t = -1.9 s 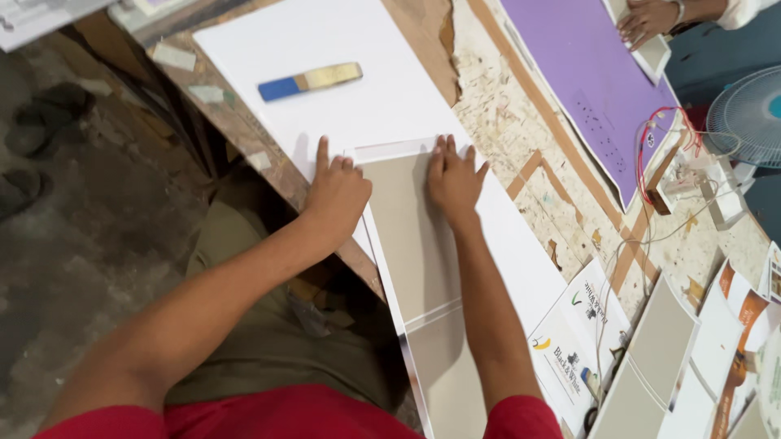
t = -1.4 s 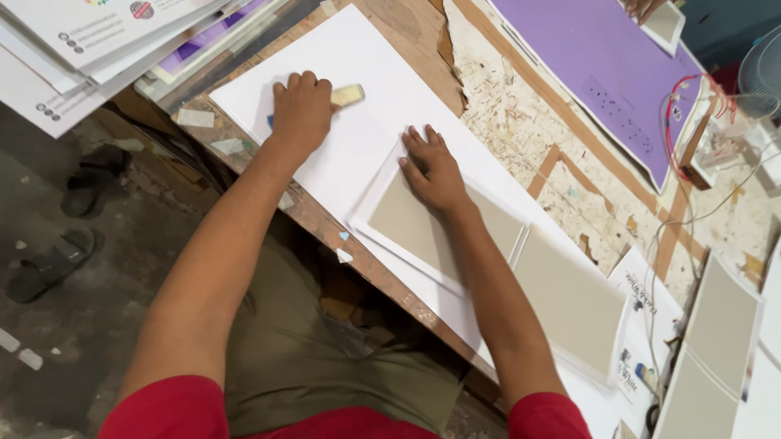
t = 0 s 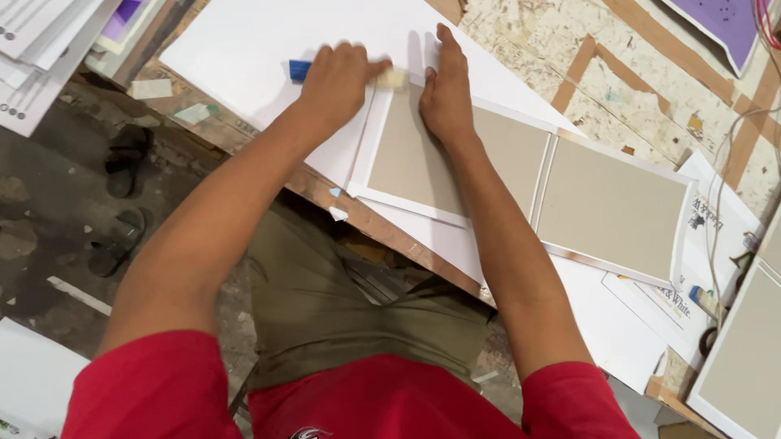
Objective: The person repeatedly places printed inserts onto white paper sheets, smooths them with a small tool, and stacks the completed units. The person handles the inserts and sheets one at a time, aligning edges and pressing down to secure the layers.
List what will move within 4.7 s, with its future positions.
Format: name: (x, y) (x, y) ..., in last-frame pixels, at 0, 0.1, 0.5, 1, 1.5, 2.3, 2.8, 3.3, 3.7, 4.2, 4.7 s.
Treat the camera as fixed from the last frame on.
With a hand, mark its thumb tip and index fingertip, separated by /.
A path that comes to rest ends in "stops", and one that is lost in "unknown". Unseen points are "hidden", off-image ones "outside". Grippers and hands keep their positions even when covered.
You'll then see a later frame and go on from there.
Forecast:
blue-handled smoothing tool: (348, 76) (357, 57) (359, 58) (363, 49) stops
left hand: (357, 74)/(386, 63) (366, 55)/(392, 41) (372, 71)/(382, 51) (343, 187)/(355, 174) (340, 187)/(351, 178) (349, 180)/(344, 176) (348, 176)/(343, 172) (340, 179)/(342, 172) (342, 179)/(342, 171) (347, 180)/(343, 185) (347, 169)/(347, 161)
right hand: (434, 76)/(441, 32) (434, 78)/(440, 33) (405, 78)/(424, 36) (387, 89)/(416, 35) (385, 90)/(413, 40) (366, 179)/(365, 161) (355, 178)/(360, 171) (356, 177)/(360, 169) (360, 176)/(360, 168) (362, 171)/(365, 165) (363, 169)/(364, 162)

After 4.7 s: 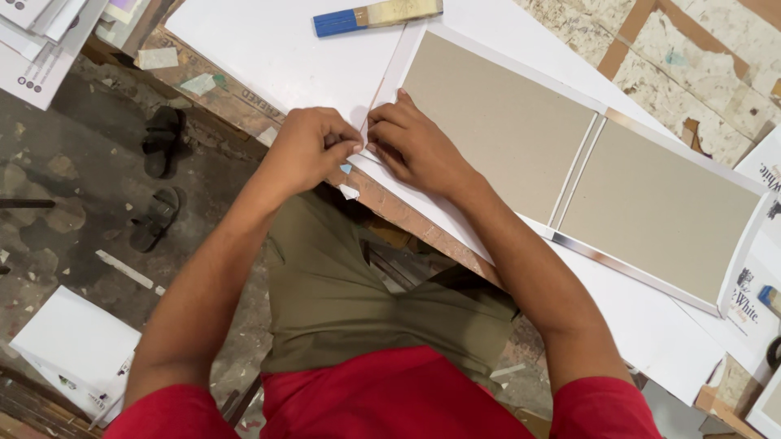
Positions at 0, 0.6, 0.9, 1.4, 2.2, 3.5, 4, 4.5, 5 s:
blue-handled smoothing tool: (377, 15) (377, 15) (377, 15) (377, 15) (387, 12) (389, 25) outside (345, 96) (282, 194)
white-edged grey two-panel board: (577, 174) (581, 180) (581, 178) (578, 177) (569, 183) (568, 166) (574, 164) (572, 172) (534, 161)
left hand: (356, 149)/(355, 141) (363, 139)/(358, 141) (354, 145)/(356, 145) (327, 171)/(350, 149) (352, 64)/(356, 33) (406, 30)/(414, 21) outside (364, 104)/(394, 100) (301, 185)/(318, 166)
right hand: (372, 149)/(373, 141) (374, 145)/(373, 140) (377, 151)/(371, 145) (390, 150)/(359, 149) (405, 109)/(418, 74) (445, 83)/(448, 48) (443, 78)/(452, 43) (444, 85)/(448, 55) (412, 49)/(421, 19)

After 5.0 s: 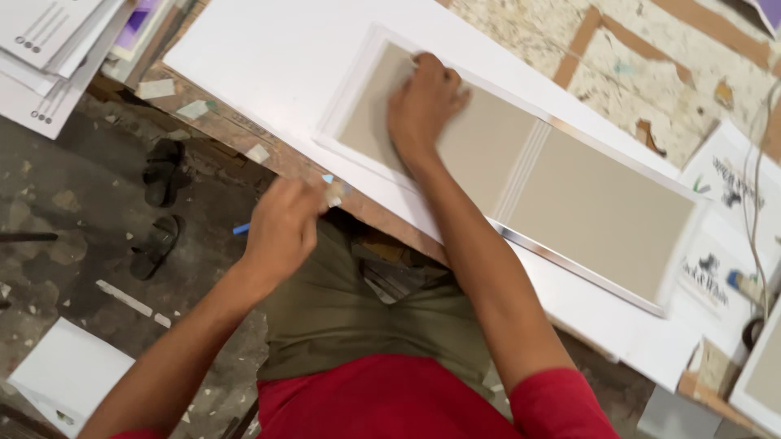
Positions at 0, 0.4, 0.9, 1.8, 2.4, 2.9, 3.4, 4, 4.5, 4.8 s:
blue-handled smoothing tool: (290, 210) (267, 110) (346, 59) (697, 264) (737, 294) (730, 345) (572, 269) (156, 49) stops
white-edged grey two-panel board: (522, 174) (468, 159) (461, 162) (514, 176) (505, 174) (506, 172) (482, 169) (472, 171) (482, 138) outside
left hand: (310, 199)/(326, 181) (293, 87)/(292, 66) (373, 78)/(371, 72) (645, 243)/(643, 235) (633, 259)/(648, 260) (588, 302)/(606, 307) (467, 232)/(487, 235) (369, 82)/(334, 20) (296, 109)/(283, 83) (89, 23)/(91, 28)
right hand: (408, 78)/(415, 53) (416, 116)/(427, 81) (511, 221)/(554, 198) (576, 292)/(617, 289) (587, 301)/(636, 308) (576, 333)/(631, 264) (572, 328)/(616, 261) (609, 245)/(645, 267) (750, 275)/(755, 290) (660, 142)/(731, 129)

